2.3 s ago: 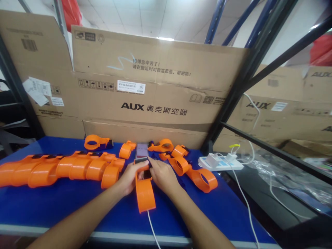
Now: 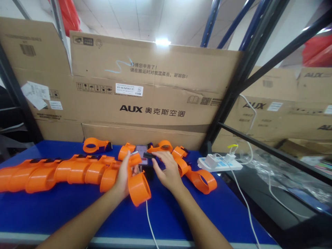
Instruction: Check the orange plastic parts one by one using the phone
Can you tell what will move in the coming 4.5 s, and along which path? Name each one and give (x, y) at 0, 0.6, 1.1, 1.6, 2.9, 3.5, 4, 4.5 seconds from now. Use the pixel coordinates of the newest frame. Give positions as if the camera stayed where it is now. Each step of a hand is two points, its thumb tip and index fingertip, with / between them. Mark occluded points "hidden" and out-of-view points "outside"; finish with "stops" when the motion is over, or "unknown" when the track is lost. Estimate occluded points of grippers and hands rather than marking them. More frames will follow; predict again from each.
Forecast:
orange plastic tape dispenser: (138, 185) (143, 194) (145, 201) (145, 200) (137, 185) (149, 174) (155, 162) (148, 165)
left hand: (130, 150)/(133, 167) (143, 157)/(143, 172) (151, 170)/(149, 171) (151, 165)/(150, 168) (133, 152)/(133, 169) (136, 154)/(145, 161) (149, 171)/(150, 180) (116, 168)/(115, 167)
right hand: (155, 159)/(152, 154) (152, 168)/(150, 167) (151, 161)/(148, 161) (150, 163)/(149, 164) (152, 182)/(150, 179) (156, 180)/(146, 161) (160, 160)/(153, 151) (152, 163)/(146, 156)

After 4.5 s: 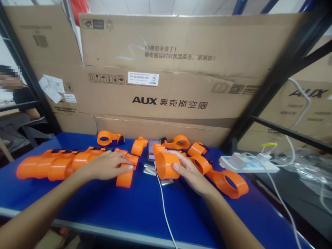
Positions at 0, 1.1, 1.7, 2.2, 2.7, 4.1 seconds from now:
orange plastic tape dispenser: (166, 164) (143, 142) (136, 145) (131, 147) (136, 149) (138, 151)
orange plastic tape dispenser: (107, 138) (108, 138) (106, 134) (109, 134) (115, 125) (172, 179)
orange plastic tape dispenser: (126, 175) (123, 184) stops
left hand: (131, 165)/(129, 163) (110, 140)/(105, 135) (109, 137)/(105, 131) (112, 138)/(112, 132) (120, 129)/(115, 122) unknown
right hand: (172, 163)/(164, 153) (141, 138)/(140, 139) (133, 142)/(137, 141) (131, 146)/(133, 141) (140, 142)/(138, 140) (177, 142)/(171, 147)

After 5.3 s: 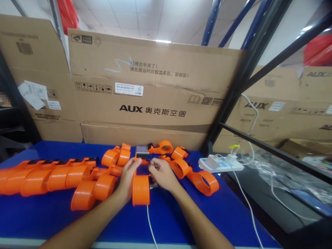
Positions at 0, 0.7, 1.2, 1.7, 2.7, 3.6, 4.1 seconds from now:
orange plastic tape dispenser: (141, 187) (144, 186) hidden hidden (144, 191) (144, 199) (144, 199)
dark blue plastic piece: hidden hidden (174, 179) (169, 170) (168, 181) (166, 174) (165, 173)
right hand: (151, 168)/(153, 171) (151, 166)/(156, 171) (150, 167)/(151, 169) (169, 154)/(167, 147) (152, 166)/(149, 153) (151, 171)/(148, 165) (151, 171)/(146, 164)

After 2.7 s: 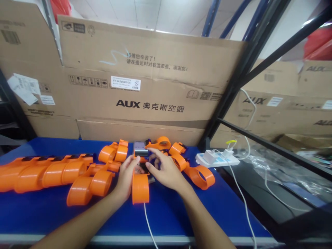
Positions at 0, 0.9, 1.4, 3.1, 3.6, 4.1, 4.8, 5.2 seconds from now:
orange plastic tape dispenser: (141, 185) (141, 194) (141, 194) (144, 188) (145, 193) (145, 194) (142, 202) (142, 197)
dark blue plastic piece: (165, 176) (163, 169) (162, 168) (164, 164) (155, 165) (155, 165) (163, 162) (163, 161)
small metal blade: (141, 152) (139, 157) (139, 157) hidden hidden (138, 159) hidden hidden
left hand: (140, 157)/(140, 159) (143, 159)/(141, 164) (143, 159)/(141, 163) (143, 157)/(143, 163) (140, 155)/(142, 162) (143, 157)/(143, 161) (146, 160)/(147, 164) (144, 158)/(143, 163)
right hand: (149, 161)/(146, 149) (148, 166)/(145, 160) (148, 167)/(143, 159) (145, 169)/(144, 160) (146, 164)/(142, 156) (147, 165)/(142, 157) (155, 155)/(155, 164) (158, 150)/(157, 148)

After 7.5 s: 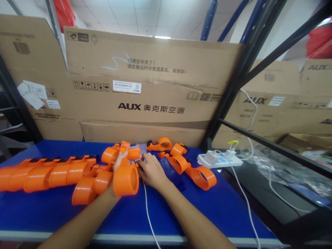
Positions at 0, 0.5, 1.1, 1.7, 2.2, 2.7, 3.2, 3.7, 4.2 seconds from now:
orange plastic tape dispenser: (126, 177) (133, 183) (141, 190) (139, 188) (138, 184) (137, 180) (144, 165) (139, 156) (125, 151)
right hand: (138, 167)/(138, 165) (144, 162)/(141, 163) (147, 155)/(146, 156) (152, 152)/(152, 155) (153, 170)/(152, 172) (149, 165)/(146, 162) (143, 180)/(142, 154) (144, 161)/(144, 147) (126, 153)/(128, 144)

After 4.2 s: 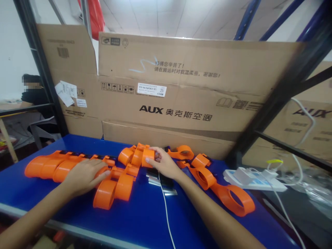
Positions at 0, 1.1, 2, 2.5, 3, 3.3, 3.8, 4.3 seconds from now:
orange plastic tape dispenser: (148, 157) (131, 158) hidden hidden (130, 155) stops
orange plastic tape dispenser: (125, 185) (125, 185) (125, 185) (125, 185) (126, 179) (119, 179) (109, 175) (105, 182)
orange plastic tape dispenser: (106, 192) (106, 192) (106, 192) (106, 192) (110, 188) (101, 180) (95, 174) (89, 182)
orange plastic tape dispenser: (100, 169) (106, 154) (149, 155) (154, 153) (161, 159) (160, 161) (162, 171) (165, 179)
orange plastic tape dispenser: (83, 168) (93, 144) (110, 150) stops
left hand: (107, 172)/(108, 168) (111, 157)/(111, 151) (154, 155)/(154, 151) (146, 155)/(149, 144) (130, 246)/(151, 199) (114, 220)/(136, 204) (111, 199)/(128, 185) (167, 154)/(168, 152)
right hand: (147, 159)/(148, 149) (128, 160)/(130, 149) (154, 146)/(156, 139) (165, 143)/(167, 138) (172, 144)/(174, 138) (169, 146)/(171, 140) (168, 151)/(169, 143) (170, 157)/(174, 145)

